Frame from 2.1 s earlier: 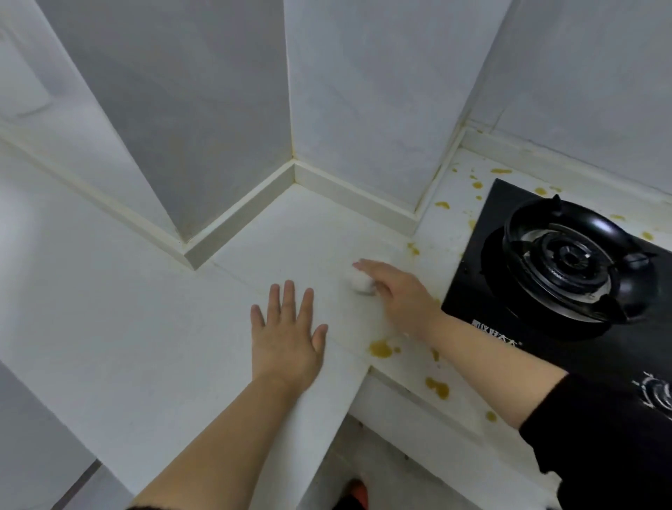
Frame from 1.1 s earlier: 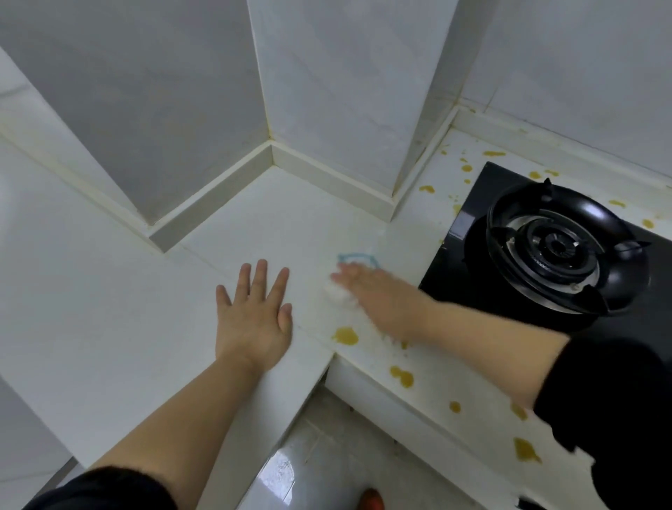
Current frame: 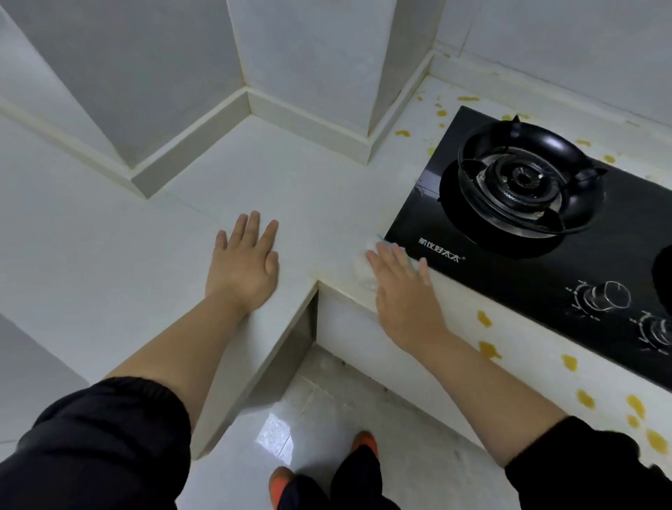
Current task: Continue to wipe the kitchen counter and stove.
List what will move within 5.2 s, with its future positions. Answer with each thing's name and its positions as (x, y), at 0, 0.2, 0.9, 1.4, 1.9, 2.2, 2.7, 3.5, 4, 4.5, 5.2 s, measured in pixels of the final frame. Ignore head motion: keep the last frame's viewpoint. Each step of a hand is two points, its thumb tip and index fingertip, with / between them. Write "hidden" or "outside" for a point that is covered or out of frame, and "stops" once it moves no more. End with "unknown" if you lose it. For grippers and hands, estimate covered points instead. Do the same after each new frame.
white cleaning cloth with blue trim: (380, 267) (405, 266) (292, 261) (342, 262) (416, 281) (380, 263) (471, 304) (563, 348) outside outside outside
left hand: (271, 247)/(270, 215) (277, 267)/(278, 234) (258, 270)/(256, 236) (260, 266)/(257, 235) (302, 280)/(302, 244) (328, 286)/(328, 249) (417, 334)/(413, 281) (504, 382)/(503, 319) (607, 450)/(571, 356) (631, 473)/(624, 382) outside/(670, 400)
right hand: (385, 285)/(373, 251) (387, 289)/(392, 246) (298, 281)/(274, 257) (337, 287)/(324, 254) (413, 301)/(412, 261) (380, 281)/(373, 235) (464, 328)/(465, 276) (557, 379)/(549, 322) outside outside outside

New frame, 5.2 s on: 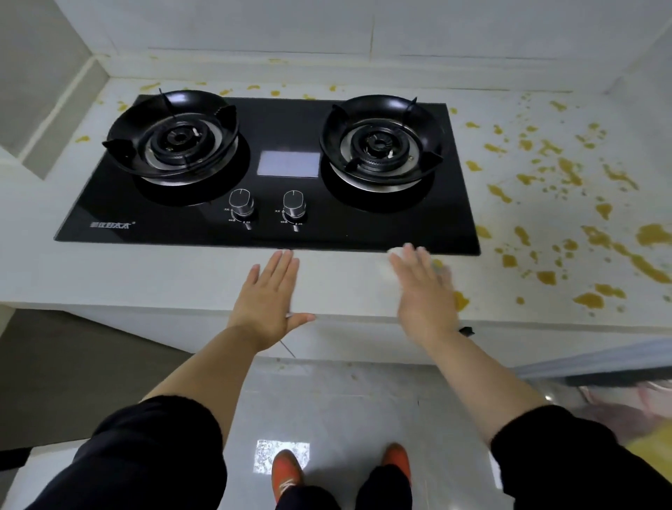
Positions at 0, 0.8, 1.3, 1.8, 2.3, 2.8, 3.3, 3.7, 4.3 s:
white cleaning cloth with blue trim: (410, 267) (453, 271) (501, 273) (505, 276) (492, 288) (420, 300) (449, 277) (326, 265) (104, 258)
left hand: (313, 311)/(293, 255) (333, 284)/(305, 254) (333, 279)/(302, 255) (333, 279)/(304, 254) (332, 279)/(306, 254) (330, 280)/(306, 254) (335, 281)/(310, 253) (222, 283)/(208, 259) (43, 271)/(34, 251)
right hand: (416, 294)/(397, 246) (443, 296)/(444, 247) (491, 297)/(497, 252) (505, 299)/(496, 255) (504, 318)/(475, 289) (440, 321)/(409, 300) (441, 300)/(428, 269) (315, 290)/(306, 260) (101, 274)/(78, 255)

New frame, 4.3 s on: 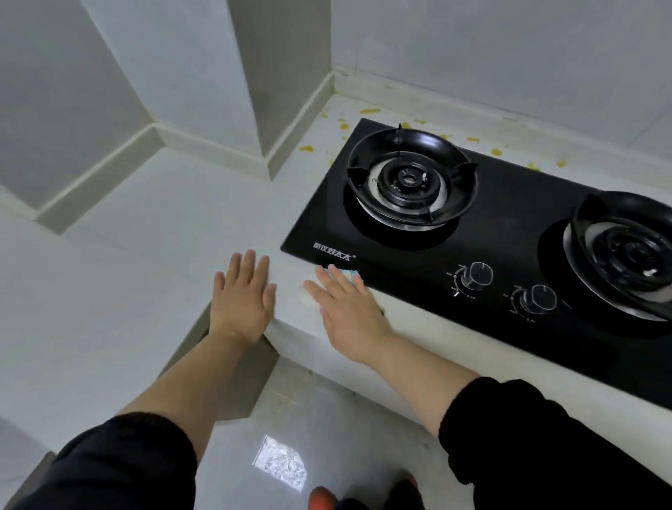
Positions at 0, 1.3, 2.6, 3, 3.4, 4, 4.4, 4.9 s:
white cleaning cloth with blue trim: (330, 289) (280, 217) (327, 134) (322, 125) (314, 145) (328, 120) (317, 142) (320, 165)
left hand: (269, 280)/(261, 254) (234, 225)/(237, 215) (278, 219)/(284, 206) (288, 210)/(290, 185) (289, 207)/(290, 181) (289, 207)/(291, 179) (287, 204)/(289, 181) (285, 201)/(289, 181)
right hand: (324, 305)/(308, 277) (301, 219)/(264, 216) (315, 108)/(323, 120) (317, 127)/(322, 118) (314, 145)/(308, 123) (332, 124)/(327, 102) (321, 158)/(310, 125) (322, 170)/(308, 161)

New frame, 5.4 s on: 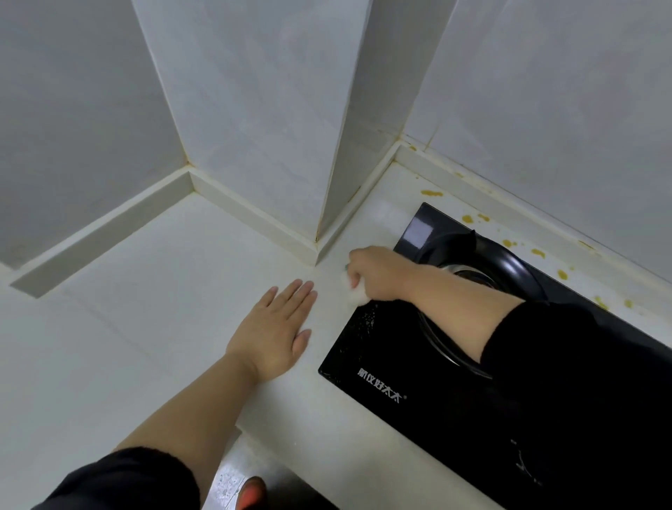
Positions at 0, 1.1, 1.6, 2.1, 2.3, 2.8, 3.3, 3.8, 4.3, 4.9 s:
white cleaning cloth with blue trim: (360, 288) (319, 342) (312, 378) (397, 259) (457, 208) (447, 176) (420, 183) (417, 152) (463, 177) (490, 214)
left hand: (302, 329)/(303, 299) (267, 340)/(273, 312) (264, 355)/(269, 322) (317, 308)/(338, 275) (370, 262)/(386, 234) (399, 224)/(403, 206) (398, 222)/(405, 203) stops
right hand: (366, 286)/(355, 284) (318, 338)/(310, 337) (313, 372)/(301, 370) (399, 247)/(389, 250) (466, 204)/(462, 202) (460, 174)/(449, 163) (429, 186)/(415, 177) (425, 157)/(421, 143) (448, 175)/(445, 166) (501, 198)/(498, 195)

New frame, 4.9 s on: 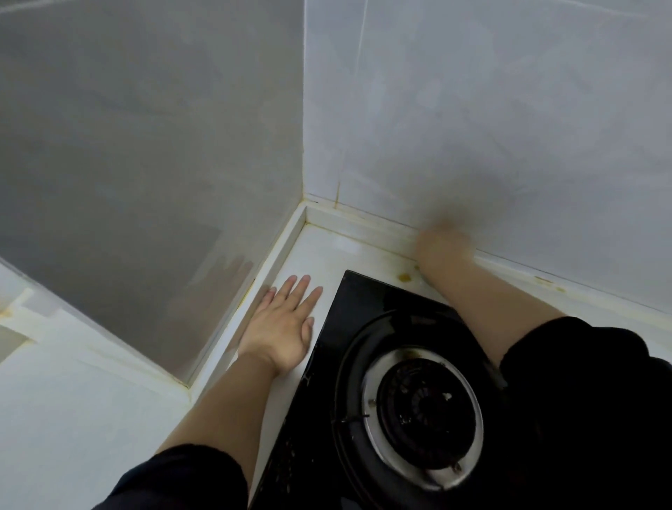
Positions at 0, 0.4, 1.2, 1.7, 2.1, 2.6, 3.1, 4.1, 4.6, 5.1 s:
white cleaning cloth with blue trim: (426, 269) (328, 252) (371, 265) (439, 286) (390, 272) (550, 328) (520, 309) (539, 297) (527, 300) (531, 300)
left hand: (309, 314)/(319, 278) (310, 313)/(320, 278) (315, 307)/(324, 272) (321, 298)/(325, 267) (323, 294)/(327, 267) (406, 279)/(408, 262) (476, 294)/(460, 283) (516, 369)/(479, 291) stops
right hand: (433, 250)/(430, 244) (345, 254)/(324, 240) (382, 270)/(370, 261) (440, 282)/(426, 271) (379, 267)/(369, 256) (559, 334)/(537, 315) (523, 320)/(501, 302) (554, 295)/(546, 280) (545, 295)/(540, 281) (552, 294)/(543, 279)

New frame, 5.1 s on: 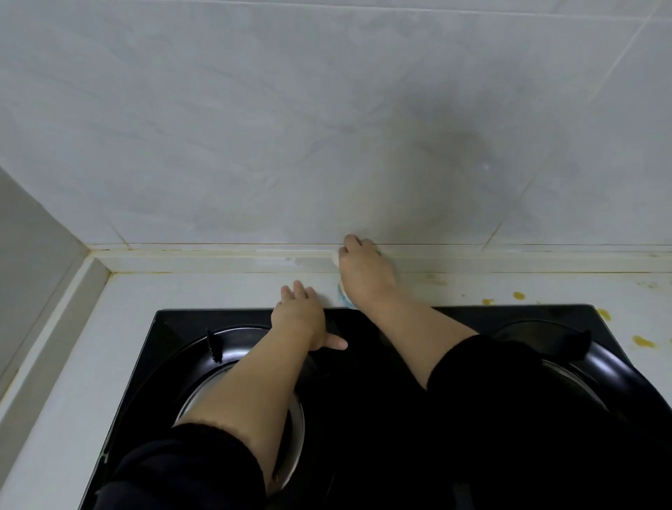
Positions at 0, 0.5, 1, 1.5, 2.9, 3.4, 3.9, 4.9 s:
white cleaning cloth with blue trim: (344, 273) (365, 286) (442, 295) (475, 301) (452, 297) (438, 295) (569, 296) (528, 286)
left hand: (345, 343)/(305, 280) (348, 345)/(309, 282) (402, 351)/(361, 281) (404, 349)/(361, 280) (403, 342)/(336, 286) (402, 335)/(367, 292) (462, 317)/(452, 291) (482, 297)/(461, 290)
right hand: (356, 262)/(351, 249) (371, 297)/(343, 284) (442, 296)/(417, 282) (464, 297)/(447, 295) (459, 297)/(432, 286) (461, 291)/(417, 293) (584, 296)/(540, 292) (544, 300)/(504, 292)

